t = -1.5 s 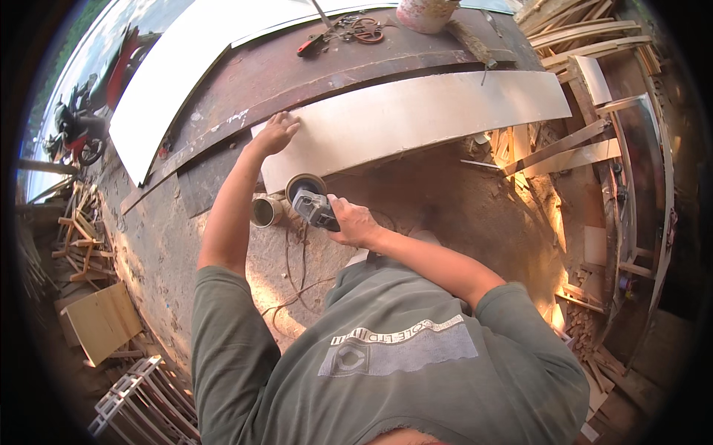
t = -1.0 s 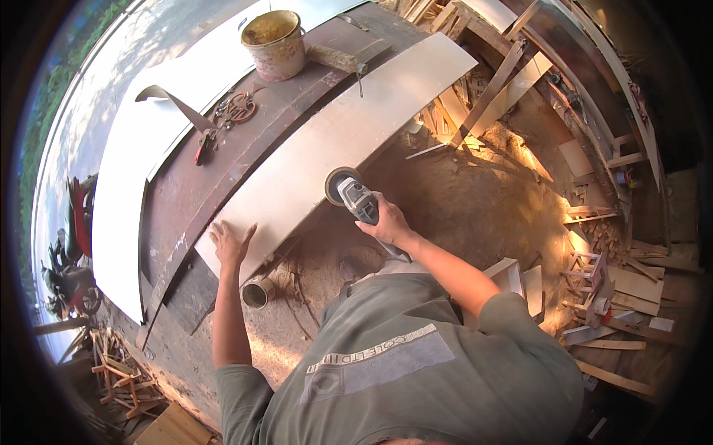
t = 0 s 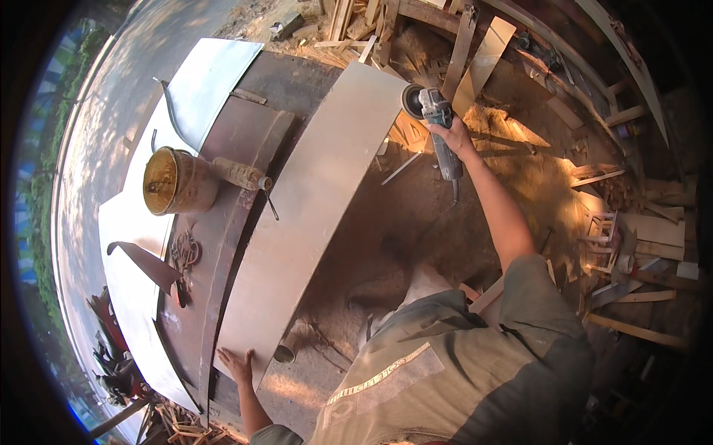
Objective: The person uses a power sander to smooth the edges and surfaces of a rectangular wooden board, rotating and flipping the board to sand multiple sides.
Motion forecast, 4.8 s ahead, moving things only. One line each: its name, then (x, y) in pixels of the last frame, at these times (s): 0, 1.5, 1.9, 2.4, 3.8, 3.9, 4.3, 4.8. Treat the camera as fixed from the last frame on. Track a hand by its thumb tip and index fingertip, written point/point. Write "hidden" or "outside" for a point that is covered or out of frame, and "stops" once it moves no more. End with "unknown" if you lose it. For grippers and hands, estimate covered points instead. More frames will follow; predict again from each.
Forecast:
grey angle grinder with sanding disc: (440, 125) (281, 362) (355, 254) (286, 334) (246, 352) (250, 336) (274, 261) (263, 297)
long rectangular wooden board: hidden (282, 244) (282, 252) (277, 269) (286, 260) (288, 260) (288, 264) (279, 269)
right hand: (429, 125)/(434, 117) (293, 376)/(284, 349) (339, 266)/(350, 237) (289, 349)/(281, 318) (245, 366)/(238, 337) (248, 351)/(244, 319) (255, 277)/(272, 246) (258, 313)/(262, 274)

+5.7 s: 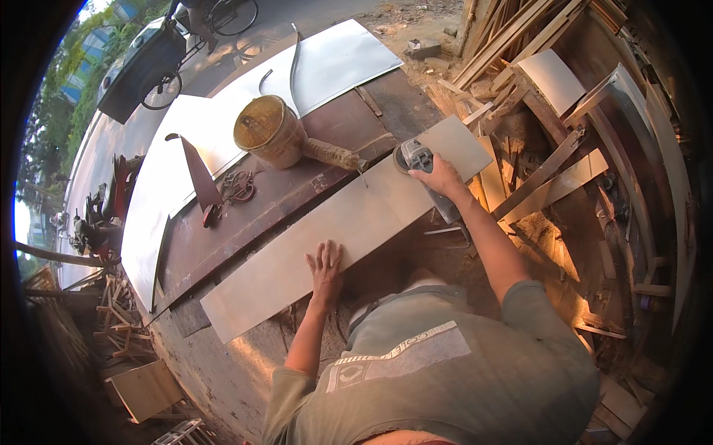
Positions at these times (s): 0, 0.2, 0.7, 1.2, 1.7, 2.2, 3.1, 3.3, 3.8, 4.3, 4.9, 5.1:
grey angle grinder with sanding disc: (426, 170) (420, 181) (433, 182) (440, 185) (475, 161) (477, 150) (306, 232) (278, 244) (229, 278) (196, 299) (247, 264) (291, 242)
long rectangular wooden board: (351, 221) (352, 225) (356, 232) (356, 231) (359, 229) (345, 242) (287, 269) (271, 274) (268, 285) (269, 282) (270, 280) (298, 267)
left hand: (339, 273)/(338, 246) (335, 275)/(339, 251) (334, 284)/(337, 261) (330, 283)/(334, 261) (331, 284)/(335, 261) (335, 283)/(340, 259) (325, 282)/(319, 264) (298, 288)/(292, 272) (307, 289)/(300, 275) (304, 287)/(297, 272) (304, 294)/(296, 276) (299, 300)/(295, 280)
right hand: (411, 175)/(433, 157) (406, 188)/(427, 168) (421, 185)/(445, 169) (428, 187)/(454, 172) (461, 158)/(481, 152) (461, 149)/(468, 149) (295, 239)/(304, 228) (266, 250)/(277, 240) (220, 286)/(232, 276) (186, 305)/(198, 299) (236, 271)/(249, 263) (273, 251)/(289, 238)

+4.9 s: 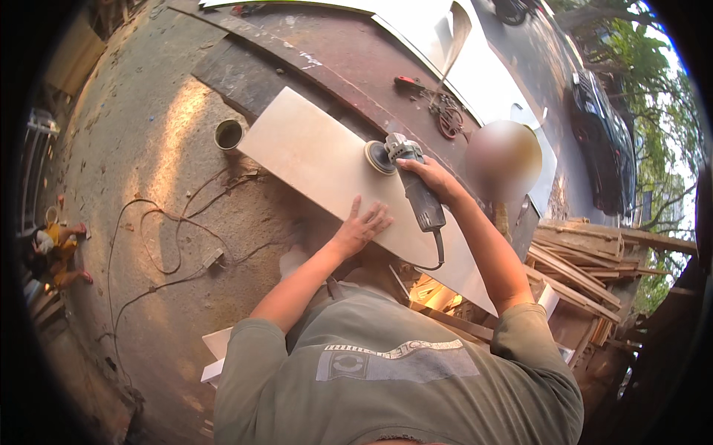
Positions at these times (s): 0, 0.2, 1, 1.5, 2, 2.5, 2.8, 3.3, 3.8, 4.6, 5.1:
grey angle grinder with sanding disc: (412, 174) (447, 213) (523, 301) (536, 293) (394, 150) (276, 131) (313, 89) (273, 142) (415, 114) (494, 371) (492, 381)
long rectangular wooden board: (373, 189) (401, 215) (419, 242) (405, 219) (369, 185) (372, 188) (372, 183) (378, 188) (364, 172) (429, 181) (467, 206)
left hand: (369, 230)/(392, 217) (354, 225)/(381, 214) (340, 214)/(373, 211) (350, 217)/(380, 210) (379, 225)/(395, 215) (384, 230)/(397, 216) (385, 234)/(398, 218) (386, 233)/(397, 218) (392, 226)/(402, 215) (445, 200)/(434, 176) (334, 215)/(304, 206)
right hand: (401, 162)/(402, 168) (439, 202)/(439, 203) (522, 290)/(518, 296) (536, 286)/(534, 282) (380, 156)/(389, 138) (260, 142)/(281, 117) (292, 98)/(312, 83) (258, 152)/(279, 128) (405, 108)/(415, 103) (512, 374)/(503, 364) (510, 385)/(502, 375)

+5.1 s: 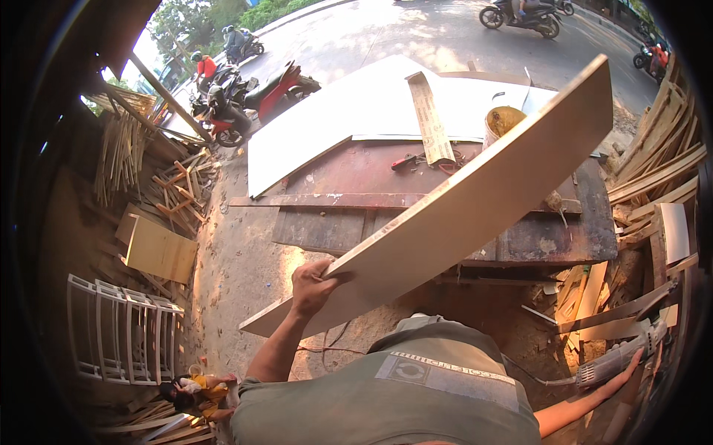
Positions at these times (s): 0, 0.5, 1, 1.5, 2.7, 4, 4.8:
grey angle grinder with sanding disc: (622, 356) (611, 331) (561, 378) (505, 410) (396, 335) (484, 331) (513, 368)
long rectangular wooden board: (451, 217) (318, 173) (348, 196) (379, 209) (373, 214) (367, 206) (386, 200)
left hand: (352, 272)/(339, 275) (286, 185)/(295, 194) (319, 171)/(321, 179) (346, 188)/(349, 196) (376, 254)/(379, 263) (363, 232)/(369, 235) (381, 224)/(384, 225)
right hand: (641, 349)/(633, 342) (629, 324)/(616, 322) (576, 369)/(567, 368) (519, 402)/(518, 399) (401, 352)/(410, 326) (471, 335)/(491, 323) (507, 365)/(524, 360)

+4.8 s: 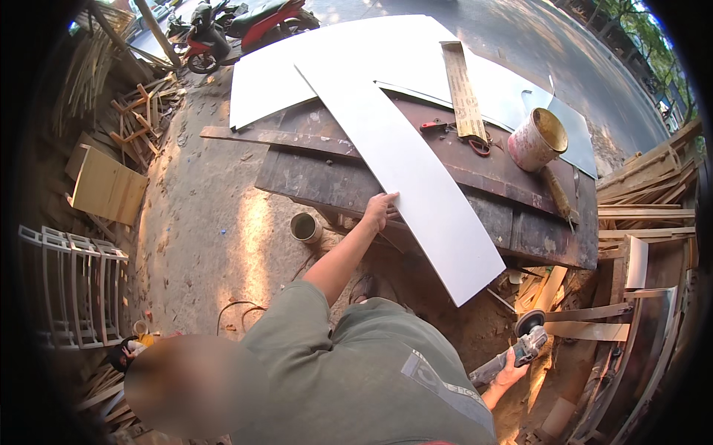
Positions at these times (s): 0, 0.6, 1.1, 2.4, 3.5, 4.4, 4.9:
grey angle grinder with sanding disc: (516, 352) (526, 385) (557, 374) (533, 332) (296, 235) (318, 237) (407, 264)
long rectangular wooden board: (401, 161) (417, 178) (466, 237) (457, 213) (410, 199) (419, 207) (446, 212)
left hand: (393, 187)/(392, 188) (399, 181)/(402, 182) (446, 257)/(448, 255) (408, 221)/(410, 225) (298, 167)/(308, 161) (293, 169)/(302, 162) (348, 192)/(328, 166)
right hand: (512, 349)/(524, 344) (531, 382)/(534, 380) (557, 371)/(563, 370) (528, 332)/(541, 324) (295, 251)/(310, 226) (315, 259)/(335, 229) (396, 281)/(425, 262)

